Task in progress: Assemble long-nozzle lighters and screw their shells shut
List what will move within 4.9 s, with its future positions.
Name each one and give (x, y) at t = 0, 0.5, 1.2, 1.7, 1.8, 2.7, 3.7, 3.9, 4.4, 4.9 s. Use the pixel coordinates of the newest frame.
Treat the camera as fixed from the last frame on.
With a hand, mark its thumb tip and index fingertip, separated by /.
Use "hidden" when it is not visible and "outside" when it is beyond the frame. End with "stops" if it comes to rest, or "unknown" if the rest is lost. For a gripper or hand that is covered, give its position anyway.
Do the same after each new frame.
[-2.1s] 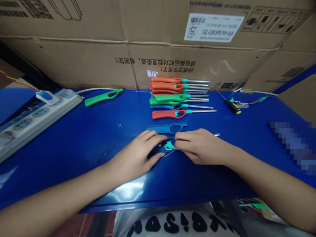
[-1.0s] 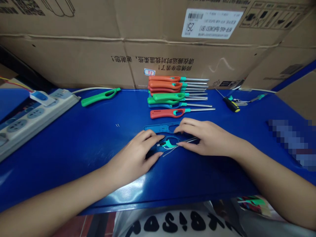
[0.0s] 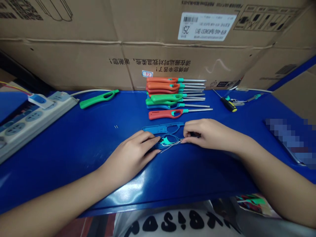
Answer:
small clear gas tank: (238, 103) (238, 103) (236, 98) (238, 103) (239, 103) (165, 140) (154, 132) (155, 133) (155, 139) (155, 141)
left hand: (159, 151)/(163, 141) (157, 150)/(160, 143) (155, 150)/(162, 142) (157, 149)/(164, 142) (157, 150)/(165, 142) (166, 148)/(172, 141) (154, 132)/(150, 146) (154, 133)/(154, 140) (162, 139)/(163, 138) (162, 141)/(163, 140)
right hand: (183, 141)/(188, 141) (180, 138)/(186, 139) (236, 98)/(232, 97) (237, 107)/(234, 105) (238, 106)/(238, 105) (167, 137)/(168, 134) (172, 147)/(170, 147) (170, 143)/(173, 144) (170, 143)/(169, 145) (170, 140)/(172, 143)

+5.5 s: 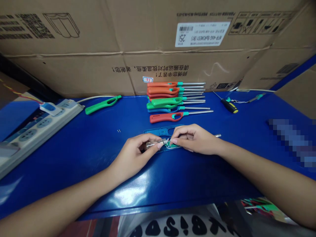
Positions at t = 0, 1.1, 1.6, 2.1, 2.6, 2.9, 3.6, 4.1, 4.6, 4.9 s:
left hand: (163, 145)/(164, 144) (163, 145)/(165, 142) (164, 148)/(167, 144) (165, 149)/(168, 143) (166, 151)/(170, 145) (165, 149)/(168, 144) (166, 147)/(168, 144) (166, 148)/(168, 145) (159, 151)/(158, 149) (157, 153)/(160, 147)
right hand: (170, 143)/(172, 145) (171, 145)/(173, 147) (171, 141)/(174, 142) (170, 143)/(173, 144) (170, 145)/(174, 147) (167, 143)/(174, 145) (168, 142)/(173, 143) (168, 142)/(173, 143) (171, 131)/(172, 136) (171, 133)/(172, 138)

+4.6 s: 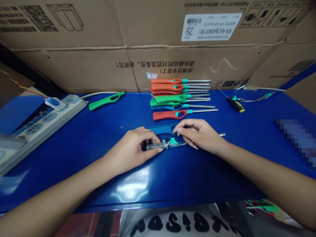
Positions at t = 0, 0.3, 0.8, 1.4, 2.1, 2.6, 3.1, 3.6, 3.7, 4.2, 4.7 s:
left hand: (162, 148)/(161, 146) (160, 150)/(162, 145) (161, 149)/(163, 149) (160, 148)/(161, 150) (160, 147)/(164, 148) (159, 148)/(163, 149) (164, 154)/(169, 146) (166, 158)/(174, 148) (166, 158)/(173, 148) (163, 154)/(173, 148) (161, 151)/(172, 148)
right hand: (175, 129)/(175, 134) (175, 131)/(175, 136) (174, 144)/(166, 143) (176, 150)/(165, 150) (181, 143)/(175, 141) (186, 146)/(183, 144) (184, 142)/(183, 144) (185, 145)/(182, 146) (185, 145)/(181, 147) (186, 149)/(182, 149) (185, 129)/(181, 129)

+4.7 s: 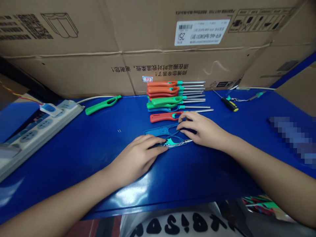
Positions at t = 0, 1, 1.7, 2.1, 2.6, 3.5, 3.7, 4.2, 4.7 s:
blue lighter shell cover: (164, 130) (163, 142) stops
left hand: (160, 153)/(170, 149) (156, 151)/(160, 142) stops
right hand: (183, 130)/(178, 131) (176, 147)/(171, 137) (176, 148)/(174, 138) (176, 148)/(173, 139) (177, 147)/(174, 138) (176, 147)/(170, 137) stops

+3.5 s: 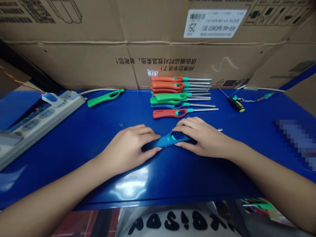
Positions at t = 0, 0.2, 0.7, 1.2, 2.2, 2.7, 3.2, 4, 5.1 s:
blue lighter body with metal nozzle: (171, 141) (171, 141) (171, 141) (171, 141) (171, 140) (170, 138) (172, 131) (171, 137) (170, 134)
blue lighter shell cover: (165, 140) (165, 140) (165, 140) (165, 140) (165, 139) (165, 136) (165, 131) (164, 137) (165, 134)
left hand: (160, 148)/(162, 139) (160, 148)/(162, 140) (160, 148)/(162, 139) (160, 148)/(162, 139) (160, 148)/(161, 140) (161, 144)/(163, 136) (158, 140)/(160, 128) (163, 129)/(166, 137) (162, 142)/(165, 133)
right hand: (178, 145)/(173, 134) (178, 145)/(173, 135) (178, 145)/(172, 134) (178, 145)/(173, 135) (178, 145)/(172, 134) (182, 140)/(180, 135) (186, 132)/(187, 127) (182, 137)/(180, 133) (179, 136)/(177, 127)

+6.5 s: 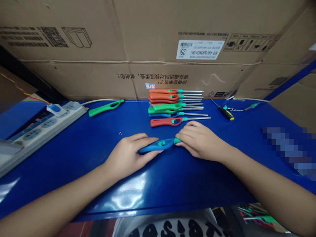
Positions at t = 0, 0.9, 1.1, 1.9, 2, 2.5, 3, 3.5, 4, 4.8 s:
blue lighter body with metal nozzle: (163, 144) (166, 153) (166, 143) (179, 146) (180, 146) (182, 151) (176, 154) (177, 153) (183, 151) (183, 151)
blue lighter shell cover: (157, 145) (160, 154) (161, 145) (171, 146) (172, 146) (174, 152) (171, 154) (172, 153) (177, 151) (177, 151)
black and yellow screwdriver: (225, 113) (225, 113) (225, 113) (224, 112) (224, 111) (200, 93) (126, 122) (155, 108) (185, 113) (182, 115)
pair of tiny silver screws: (120, 134) (120, 134) (120, 134) (120, 134) (120, 134) (120, 134) (120, 134) (132, 121) (158, 137) (159, 141)
left hand: (159, 150)/(160, 141) (159, 156)/(161, 149) (161, 154)/(163, 141) (158, 152)/(163, 142) (159, 152)/(164, 143) (164, 159)/(169, 148) (160, 164)/(174, 151) (164, 163)/(173, 150) (160, 145)/(156, 131) (160, 145)/(162, 147)
right hand: (177, 143)/(177, 141) (178, 149)/(178, 150) (179, 142)/(180, 143) (222, 115)/(228, 112) (225, 113)/(230, 110) (197, 96)/(197, 90) (135, 124)/(133, 115) (159, 106)/(163, 102) (195, 100)/(190, 105) (192, 106)/(186, 106)

